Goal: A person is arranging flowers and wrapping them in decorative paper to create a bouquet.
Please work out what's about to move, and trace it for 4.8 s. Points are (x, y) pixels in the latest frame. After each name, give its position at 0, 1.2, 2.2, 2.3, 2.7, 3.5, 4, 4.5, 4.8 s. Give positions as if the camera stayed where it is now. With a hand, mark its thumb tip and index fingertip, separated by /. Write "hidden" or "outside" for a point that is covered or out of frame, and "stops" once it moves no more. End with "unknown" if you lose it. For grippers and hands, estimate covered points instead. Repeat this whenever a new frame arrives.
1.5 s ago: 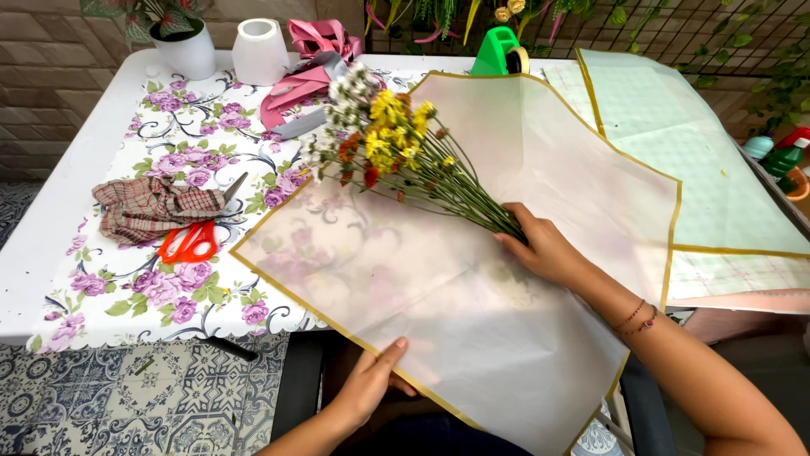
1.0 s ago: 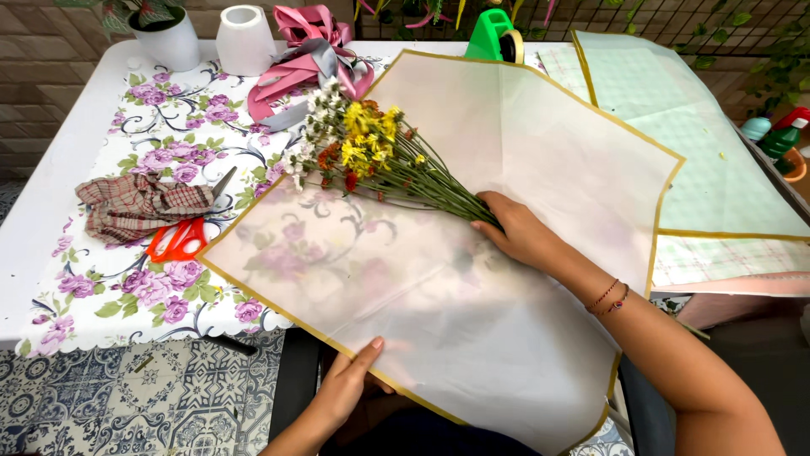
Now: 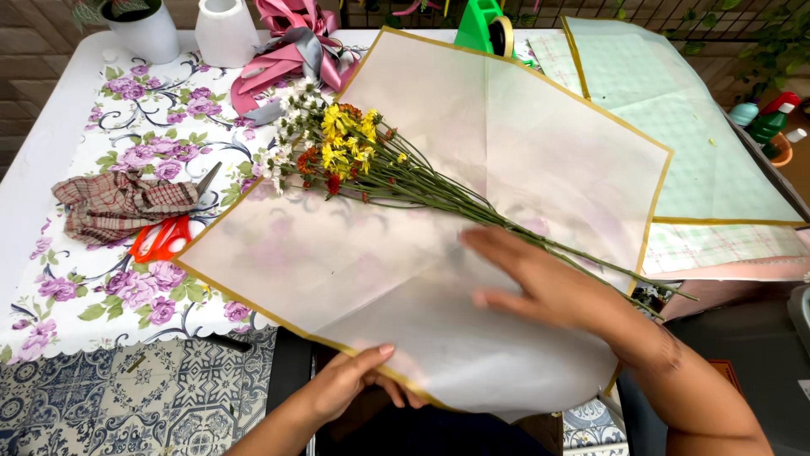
pale pink gold-edged wrapping paper: (443, 231) (457, 211) (467, 204) (465, 201) (468, 206) (461, 205) (459, 209) stops
left hand: (394, 347)/(422, 386) (375, 192)/(355, 193) (364, 173)/(328, 176) (371, 172)/(331, 176) (394, 177)/(361, 184) (287, 198)/(264, 206) (232, 208)/(230, 197) (241, 219)/(240, 208) (234, 215)/(233, 211)
right hand: (477, 289)/(472, 225) (609, 364)/(606, 222) (612, 344)/(625, 349) (609, 344)/(630, 351) (634, 287)/(642, 247) (485, 252)/(467, 225) (487, 251)/(467, 225) (487, 214)/(478, 176) (480, 206)/(487, 199)

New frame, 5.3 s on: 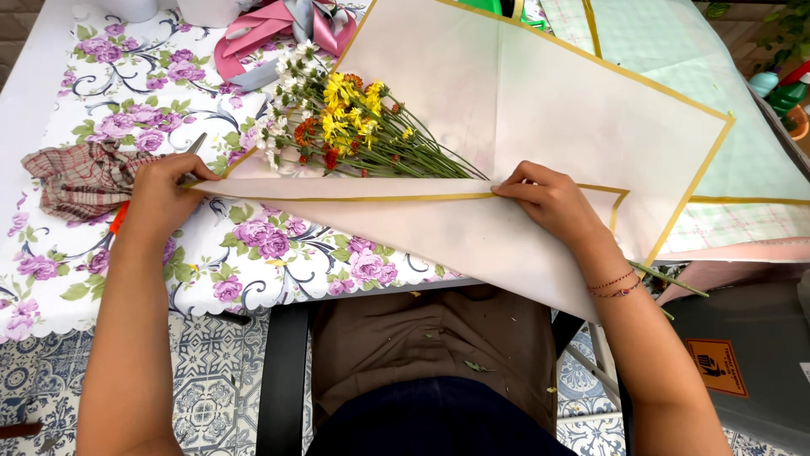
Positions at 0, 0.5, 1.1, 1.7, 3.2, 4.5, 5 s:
bunch of yellow, white and red flowers: (376, 133) (376, 133) (376, 133) (376, 133) (374, 134) (346, 139) (378, 132)
pale pink gold-edged wrapping paper: (466, 190) (466, 194) (468, 191) (477, 166) (490, 165) (478, 161) (488, 166)
left hand: (200, 191)/(217, 180) (272, 200)/(289, 196) (302, 212)/(290, 178) (498, 215)/(503, 190) (496, 220)/(490, 226) (498, 228)/(503, 228) (501, 233)/(506, 235)
right hand: (506, 190)/(495, 193) (508, 198)/(498, 199) (506, 221)/(504, 207) (497, 221)/(504, 202) (611, 43)/(613, 42) (509, 273)/(504, 223) (583, 146)/(585, 118)

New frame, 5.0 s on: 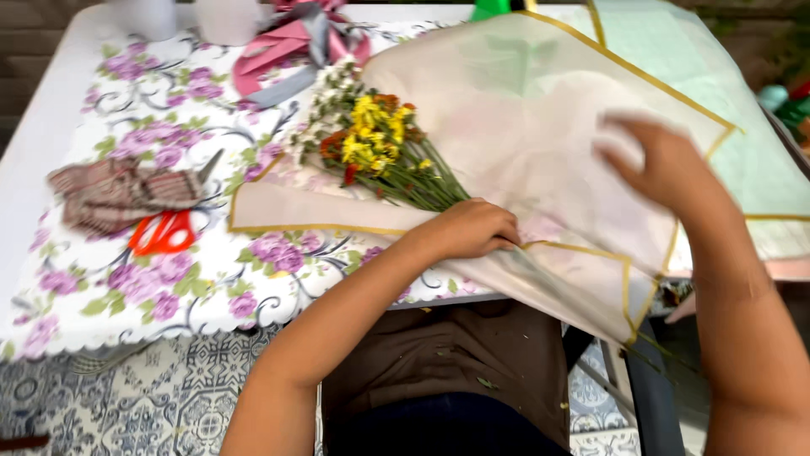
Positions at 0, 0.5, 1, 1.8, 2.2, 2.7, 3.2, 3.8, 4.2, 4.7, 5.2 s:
pale pink gold-edged wrapping paper: (500, 184) (495, 177) (494, 168) (492, 168) (492, 165) (496, 171) (496, 171) (497, 165) (499, 167) (502, 166) (498, 173)
green tape dispenser: (501, 9) (501, 9) (501, 9) outside outside (540, 0) stops
piece of clear tape: hidden hidden hidden hidden hidden hidden (570, 48) (596, 64) (550, 193) (511, 237) (507, 248)
left hand: (513, 250)/(519, 252) (509, 251)/(516, 248) (513, 253)/(518, 250) (513, 246)/(517, 244) (513, 246)/(516, 243) (514, 249)/(518, 245) (514, 250)/(515, 247) (515, 248)/(513, 238) (512, 248)/(508, 248) (506, 233)/(505, 244) (509, 240)/(500, 247)
right hand: (596, 164)/(597, 136) (571, 48)/(563, 54) (536, 43)/(544, 44) (517, 61)/(552, 68) (549, 35)/(569, 37) (558, 19)/(559, 33) (584, 24)/(583, 38) (605, 65)/(600, 70) (564, 178)/(553, 173) (519, 246)/(522, 244) (516, 261)/(530, 246)

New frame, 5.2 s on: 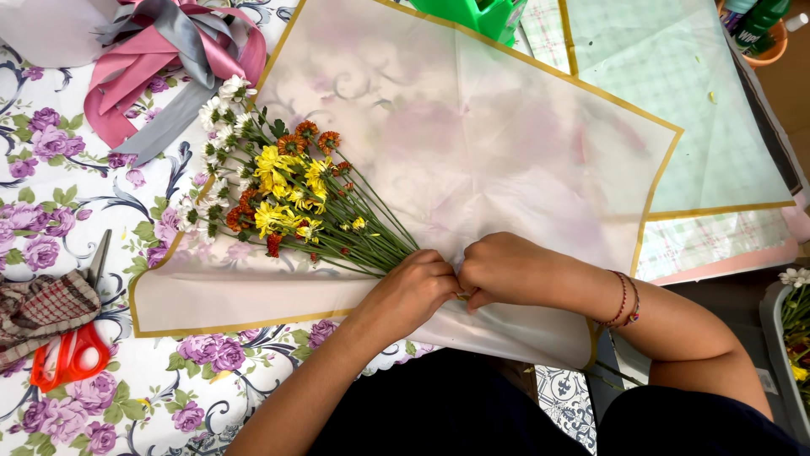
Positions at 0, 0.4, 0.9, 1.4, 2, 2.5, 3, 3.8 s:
right hand: (472, 311)/(486, 293) (470, 315)/(479, 285) (475, 315)/(473, 264) (479, 316)/(475, 297) (475, 288)/(469, 289) (472, 299)/(471, 295) (477, 294)/(486, 292) (483, 298)/(487, 296)

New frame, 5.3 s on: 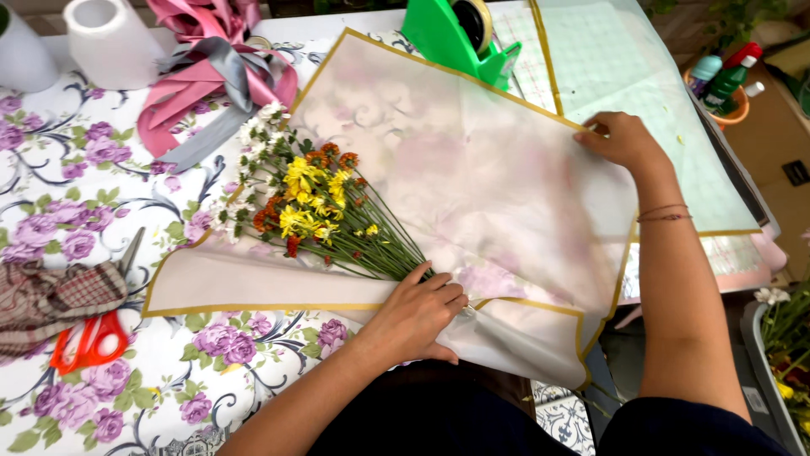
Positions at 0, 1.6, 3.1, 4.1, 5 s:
pale pink gold-edged wrapping paper: (449, 222) (435, 300) (427, 235) (438, 237) (454, 225)
right hand: (578, 136)/(587, 122) (493, 331)/(501, 360) (505, 319)/(518, 341) (522, 307)/(528, 329) (557, 305)/(550, 319)

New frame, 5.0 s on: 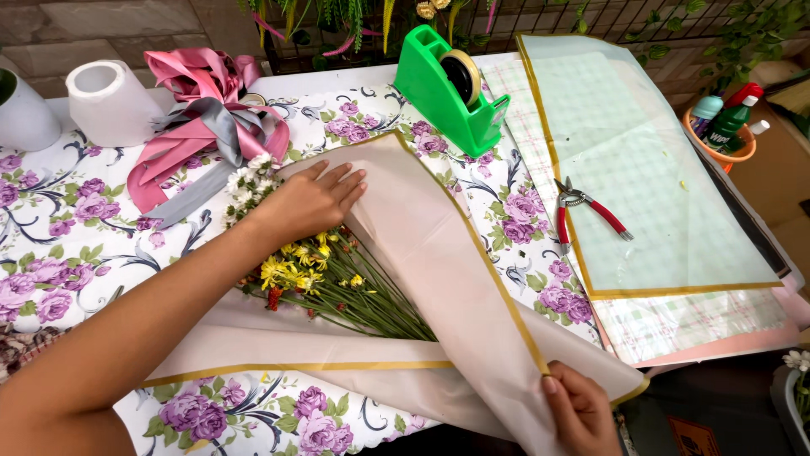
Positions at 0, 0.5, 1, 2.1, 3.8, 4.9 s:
pale pink gold-edged wrapping paper: (437, 285) (447, 300) (465, 290) (450, 306) (435, 302) (425, 303)
left hand: (338, 198)/(367, 183) (413, 227)/(504, 233) (411, 126)/(409, 141) (268, 69)/(287, 77) (239, 172)/(244, 103) (225, 116)/(243, 110)
right hand: (553, 376)/(546, 392) (581, 391)/(562, 390) (595, 414)/(589, 400) (563, 418)/(538, 404) unknown

